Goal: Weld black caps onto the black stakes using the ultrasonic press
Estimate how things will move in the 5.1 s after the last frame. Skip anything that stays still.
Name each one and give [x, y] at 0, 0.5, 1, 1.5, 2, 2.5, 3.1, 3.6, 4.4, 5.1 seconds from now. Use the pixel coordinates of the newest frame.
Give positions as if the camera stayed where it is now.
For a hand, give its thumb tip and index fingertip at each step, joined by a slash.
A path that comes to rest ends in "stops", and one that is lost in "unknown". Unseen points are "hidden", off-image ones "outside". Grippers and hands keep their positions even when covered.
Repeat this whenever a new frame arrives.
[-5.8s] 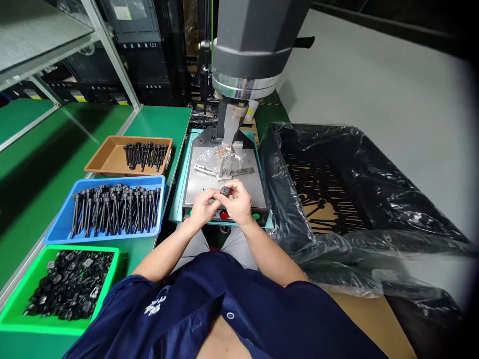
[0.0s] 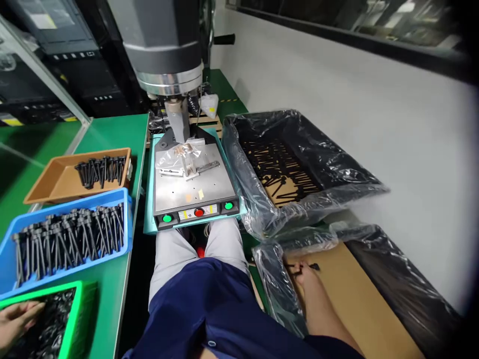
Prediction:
black plastic stake: hidden hidden [256, 242] [196, 207] [196, 214] [193, 209] [196, 212] [200, 189] [191, 163] [185, 164]
small black cap: hidden hidden [138, 207] [188, 197] [184, 197] [185, 197] [189, 194] [198, 172] [190, 152] [186, 152]

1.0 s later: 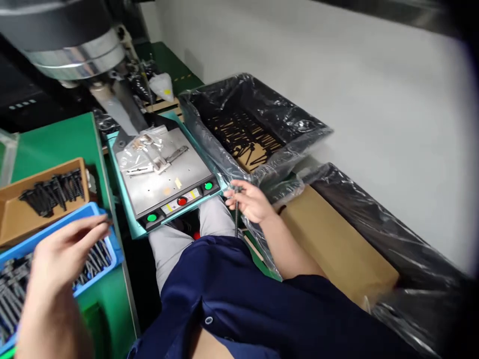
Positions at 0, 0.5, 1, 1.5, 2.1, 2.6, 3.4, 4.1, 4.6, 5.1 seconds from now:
black plastic stake: [237, 211] [171, 200] [171, 206] [168, 202] [171, 204] [172, 181] [154, 157] [149, 160] stops
small black cap: [109, 220] [161, 192] [157, 194] [159, 194] [162, 189] [166, 165] [151, 146] [147, 148] stops
left hand: [106, 225]/[104, 218] [155, 195]/[151, 192] [150, 196]/[149, 193] [151, 196]/[150, 194] [159, 194]/[159, 187] [143, 180]/[142, 179] [139, 151]/[134, 148] [135, 152]/[130, 148] [145, 154]/[135, 146] [150, 157]/[139, 145]
right hand: [234, 196]/[232, 185] [165, 200]/[162, 197] [157, 201]/[157, 199] [160, 201]/[157, 197] [160, 195]/[158, 190] [164, 170]/[167, 166] [148, 151]/[146, 144] [142, 145]/[142, 144] [157, 141]/[153, 140] [164, 135]/[161, 143]

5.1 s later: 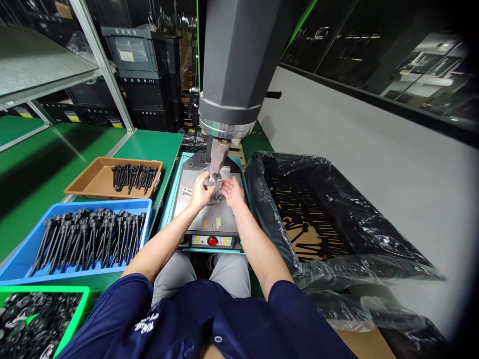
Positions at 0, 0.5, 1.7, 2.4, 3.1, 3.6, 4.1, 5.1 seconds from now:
left hand: [215, 187]/[212, 174] [217, 191]/[213, 175] [184, 225]/[180, 214] [178, 238]/[171, 224] [177, 230]/[174, 221] [199, 185]/[194, 175] [203, 175]/[204, 173] [207, 180]/[208, 175]
right hand: [233, 174]/[226, 179] [225, 175]/[226, 176] [244, 216]/[244, 213] [245, 241]/[254, 228] [244, 242]/[254, 228] [243, 242]/[253, 229] [255, 234]/[255, 229] [214, 177]/[215, 174]

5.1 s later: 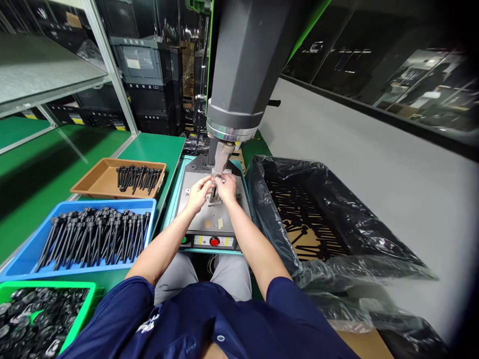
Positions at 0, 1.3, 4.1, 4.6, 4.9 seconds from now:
black plastic stake: [214, 189] [214, 223] hidden hidden hidden
black plastic stake: [318, 332] [318, 332] [318, 332] [345, 337] [370, 320]
small black cap: [218, 178] [220, 215] hidden hidden hidden
small black cap: hidden hidden hidden [182, 231] [224, 236]
left hand: [211, 181]/[211, 176] [210, 230]/[210, 230] [128, 241]/[124, 242] [182, 237]/[181, 229] [227, 241]/[223, 231]
right hand: [217, 178]/[218, 176] [217, 218]/[221, 208] unknown

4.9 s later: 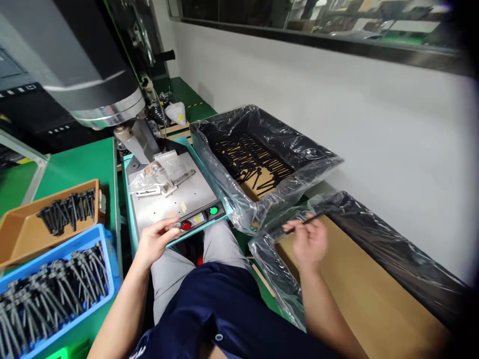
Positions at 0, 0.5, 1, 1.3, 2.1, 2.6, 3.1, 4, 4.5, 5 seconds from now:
black plastic stake: [302, 223] [167, 234] [152, 234] [153, 233] [161, 217] [165, 202] [159, 182] [153, 185] [149, 181] [160, 179]
small black cap: [178, 225] [175, 221] [172, 218] [174, 217] [176, 206] [173, 181] [167, 171] [163, 173] [160, 171] [167, 171]
left hand: [180, 229]/[178, 220] [162, 224]/[168, 216] [156, 221]/[163, 214] [158, 220]/[166, 213] [179, 220]/[174, 211] [152, 188]/[150, 180] [150, 181]/[152, 174] [153, 186]/[155, 179] [158, 182]/[157, 175] [161, 179]/[159, 173]
right hand: [297, 223]/[302, 217] [186, 234]/[181, 232] [179, 231]/[174, 228] [177, 234]/[177, 235] [170, 211]/[173, 206] [166, 190]/[168, 178] [162, 177]/[162, 168] [158, 173]/[160, 172] [180, 157]/[171, 161] [175, 163]/[176, 162]

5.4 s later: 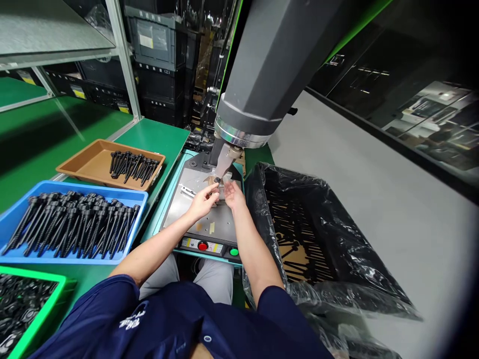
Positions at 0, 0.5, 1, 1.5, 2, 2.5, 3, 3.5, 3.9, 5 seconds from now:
black plastic stake: [215, 189] [211, 192] [211, 192] [211, 192] [211, 192] [211, 192] [211, 192] [212, 191] [210, 190] [217, 230]
small black cap: [219, 182] [216, 181] [216, 181] [216, 181] hidden hidden hidden [220, 182] [218, 179] [223, 220]
left hand: [220, 194]/[219, 184] [215, 207]/[217, 197] [171, 231]/[162, 218] [169, 236]/[163, 219] [169, 235]/[164, 219] [192, 203]/[189, 191] [202, 179]/[204, 175] [205, 174]/[209, 171] [206, 177]/[210, 174] [214, 232]/[216, 223]
right hand: [233, 181]/[231, 182] [243, 196]/[237, 198] [237, 249]/[248, 241] stops

